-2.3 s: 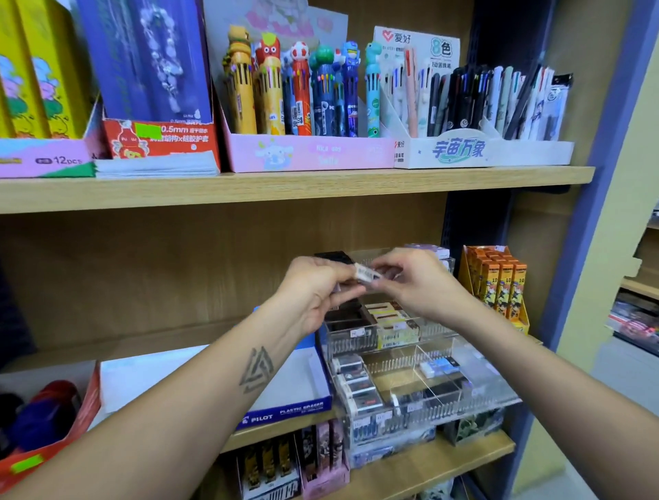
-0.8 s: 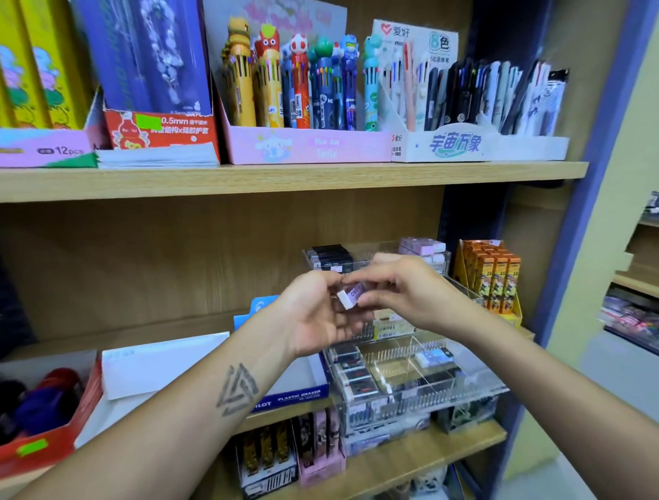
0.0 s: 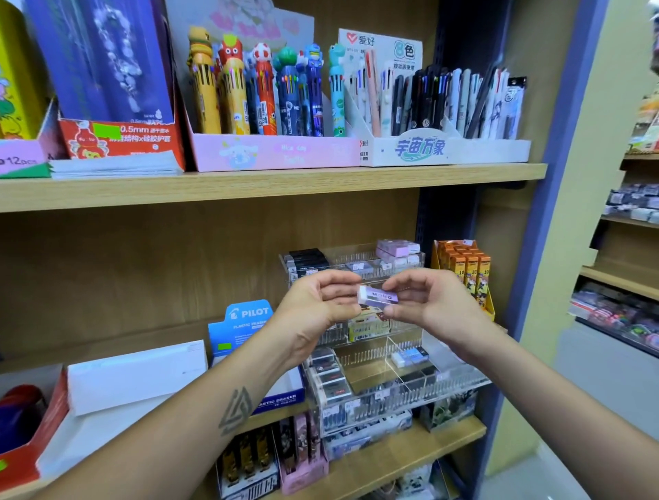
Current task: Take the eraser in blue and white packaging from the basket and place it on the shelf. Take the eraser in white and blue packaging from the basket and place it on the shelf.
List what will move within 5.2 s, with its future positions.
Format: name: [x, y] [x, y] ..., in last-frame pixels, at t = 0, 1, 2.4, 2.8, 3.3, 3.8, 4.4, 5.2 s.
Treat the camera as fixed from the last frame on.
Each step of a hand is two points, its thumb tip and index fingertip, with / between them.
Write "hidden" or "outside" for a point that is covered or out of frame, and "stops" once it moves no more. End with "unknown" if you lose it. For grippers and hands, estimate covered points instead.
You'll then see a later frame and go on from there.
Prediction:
purple and white MONO eraser: [377, 297] [461, 342] hidden hidden hidden hidden hidden hidden
left hand: [362, 316]/[360, 286] [429, 359]/[440, 344] outside outside outside outside outside outside
right hand: [386, 315]/[384, 293] [476, 338]/[464, 335] outside outside outside outside outside outside

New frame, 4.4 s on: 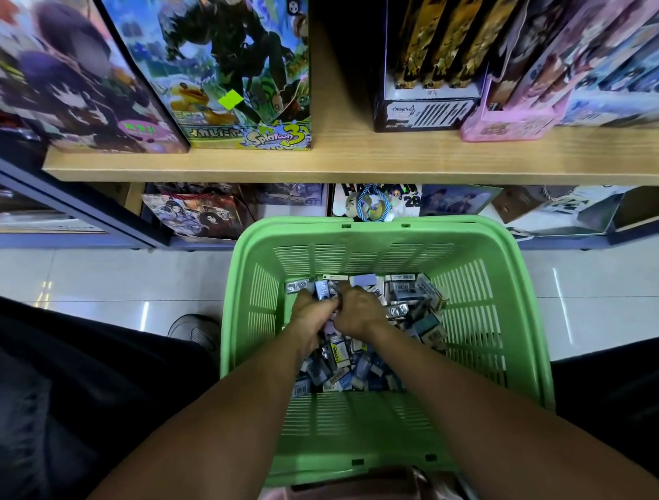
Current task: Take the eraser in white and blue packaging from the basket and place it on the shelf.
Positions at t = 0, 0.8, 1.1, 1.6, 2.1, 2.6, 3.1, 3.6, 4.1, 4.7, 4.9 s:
grey wrapped eraser with barcode: hidden [353, 307] [372, 293] [462, 226] hidden hidden hidden hidden hidden hidden hidden
handful of blue and white erasers: [327, 312] [329, 316] [333, 306] [373, 262] hidden hidden hidden hidden hidden hidden hidden
pale blue sleeved eraser: [322, 290] [316, 280] [330, 271] [379, 209] hidden hidden hidden hidden hidden hidden hidden
left hand: [345, 301]/[325, 294] [344, 298]/[329, 275] [347, 302]/[351, 278] [423, 249]/[423, 222] unknown
right hand: [337, 315]/[336, 291] [356, 328]/[336, 297] [374, 315]/[356, 289] [456, 255]/[441, 218] unknown

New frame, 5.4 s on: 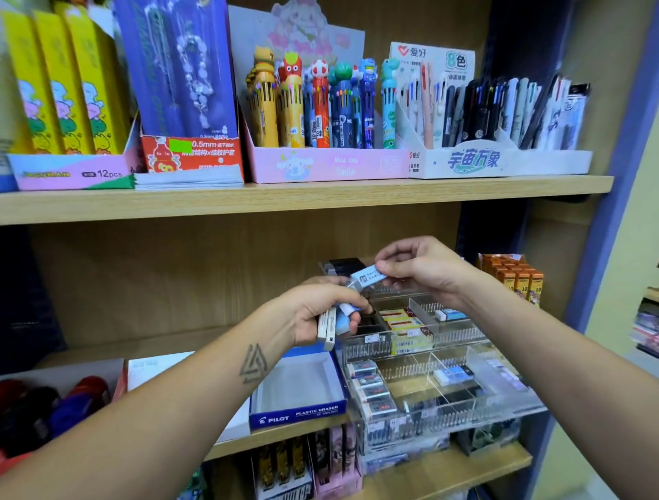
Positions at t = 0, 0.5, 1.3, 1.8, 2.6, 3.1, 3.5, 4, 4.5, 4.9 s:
handful of blue and white erasers: [335, 318] [342, 286] [344, 292] [340, 310] [348, 290] [337, 285] [332, 288] [345, 329] [342, 372] [334, 383]
pale blue sleeved eraser: [368, 276] [398, 249] hidden hidden hidden hidden hidden hidden hidden hidden
small grey-blue eraser: hidden hidden [349, 258] [350, 277] [378, 254] hidden hidden hidden hidden hidden
blue, white and black eraser: hidden [352, 269] [354, 278] [353, 297] [356, 271] [348, 264] [346, 274] [389, 311] [395, 385] [396, 387]
blue, white and black eraser: hidden hidden hidden hidden hidden hidden [324, 259] [338, 287] [355, 320] [369, 350]
light blue and white eraser: [342, 322] [348, 284] [350, 293] [347, 312] [353, 290] [341, 282] [334, 290] [353, 323] [353, 366] [344, 378]
left hand: [365, 309]/[365, 292] [364, 268]/[363, 263] [365, 277]/[364, 270] [366, 299]/[366, 294] [367, 261]/[368, 269] [353, 257]/[354, 263] [353, 262]/[342, 261] [369, 300]/[364, 305] [362, 346]/[368, 352] [359, 353]/[360, 352]
right hand: [378, 272]/[375, 267] [408, 252]/[406, 246] [410, 278]/[411, 276] [364, 272]/[355, 267] [390, 264]/[388, 247] [390, 264]/[389, 262] [379, 257]/[374, 258] [402, 322]/[398, 309] [408, 381]/[402, 383] [394, 367]/[381, 360]

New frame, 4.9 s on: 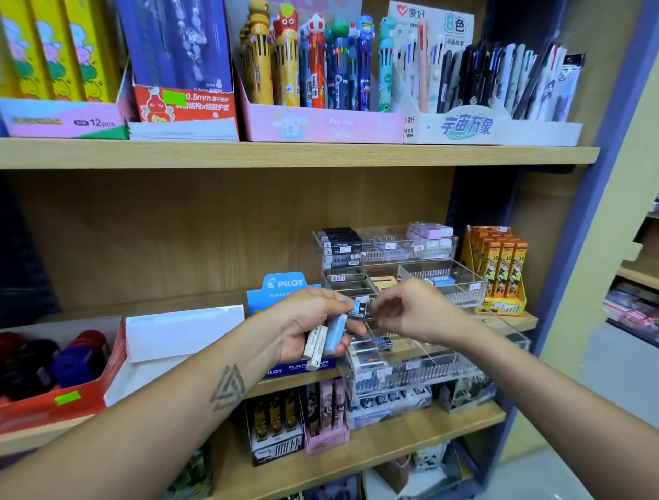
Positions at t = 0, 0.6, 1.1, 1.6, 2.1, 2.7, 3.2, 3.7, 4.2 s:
handful of blue and white erasers: [325, 338] [331, 347] [333, 341] [322, 337] [323, 333] [375, 340] [432, 331] [425, 331] [394, 321]
blue, white and black eraser: [359, 308] [395, 352] [386, 349] stops
light blue and white eraser: [335, 334] [341, 343] [341, 333] [333, 324] [342, 306] [420, 315] [501, 314] [472, 323] hidden
white eraser with black print: hidden hidden hidden hidden hidden hidden hidden [429, 332] [396, 318]
white eraser with black print: hidden hidden hidden hidden hidden hidden hidden [420, 333] [389, 326]
left hand: [350, 311]/[351, 310] [354, 326]/[356, 328] [344, 318]/[347, 320] [337, 313]/[335, 308] [342, 323]/[345, 293] [411, 310]/[416, 313] [459, 310]/[460, 311] [448, 310]/[451, 308] [395, 288]/[402, 284]
right hand: [382, 325]/[370, 319] [405, 358]/[398, 345] [376, 323]/[378, 325] [331, 342]/[349, 316] [358, 317]/[362, 297] [431, 335]/[440, 328] [511, 321]/[500, 306] [494, 322]/[485, 322] [403, 321]/[411, 318]

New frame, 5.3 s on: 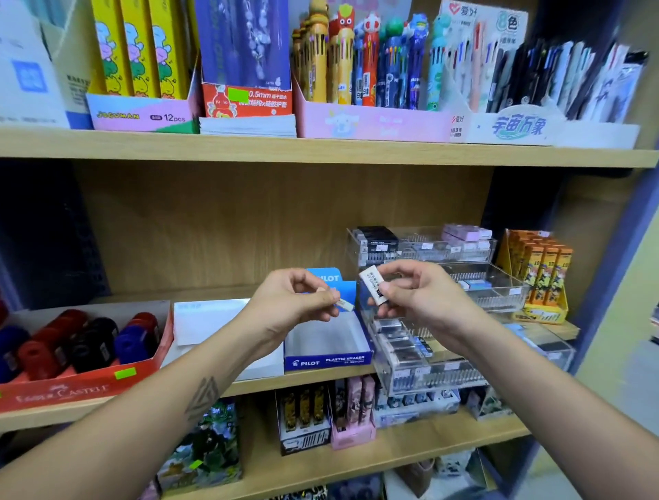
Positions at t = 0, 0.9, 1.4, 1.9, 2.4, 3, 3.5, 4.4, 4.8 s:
white eraser with black print: [374, 285] [425, 218] hidden hidden hidden hidden hidden hidden hidden
white eraser with black print: [341, 303] [405, 212] [387, 224] [393, 226] [403, 227] [414, 248] hidden hidden hidden
left hand: [336, 298]/[329, 292] [405, 214]/[399, 205] [386, 229]/[383, 217] [391, 231]/[389, 218] [400, 236]/[393, 219] [399, 241]/[396, 236] [399, 242]/[395, 238] [268, 485]/[266, 488] outside
right hand: [384, 290]/[373, 280] [432, 224]/[430, 214] [416, 239]/[408, 240] [418, 241]/[409, 244] [411, 237]/[409, 225] [426, 246]/[417, 241] [415, 248]/[419, 243] [288, 472]/[273, 472] outside

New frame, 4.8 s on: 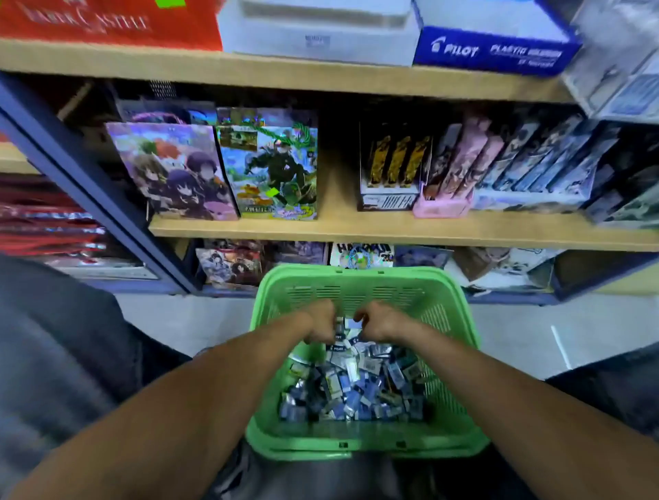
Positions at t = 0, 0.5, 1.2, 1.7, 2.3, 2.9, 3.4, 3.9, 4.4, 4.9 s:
handful of assorted wrapped erasers: hidden hidden [326, 382] [319, 380] [329, 357] [349, 331] [356, 305] [392, 219] outside outside
white and blue MONO eraser: hidden hidden hidden hidden hidden [369, 316] [391, 298] [449, 207] outside outside
left hand: [329, 345]/[331, 341] [330, 404]/[321, 357] [314, 414]/[306, 380] [319, 387]/[322, 365] [352, 335]/[316, 335] [362, 326]/[353, 317] [378, 317]/[364, 291] [408, 250]/[420, 199] outside outside
right hand: [363, 341]/[359, 324] [348, 401]/[339, 354] [338, 398]/[337, 366] [335, 395]/[337, 371] [345, 361]/[338, 349] [367, 329]/[364, 319] [391, 312]/[387, 297] [442, 231]/[444, 199] outside outside

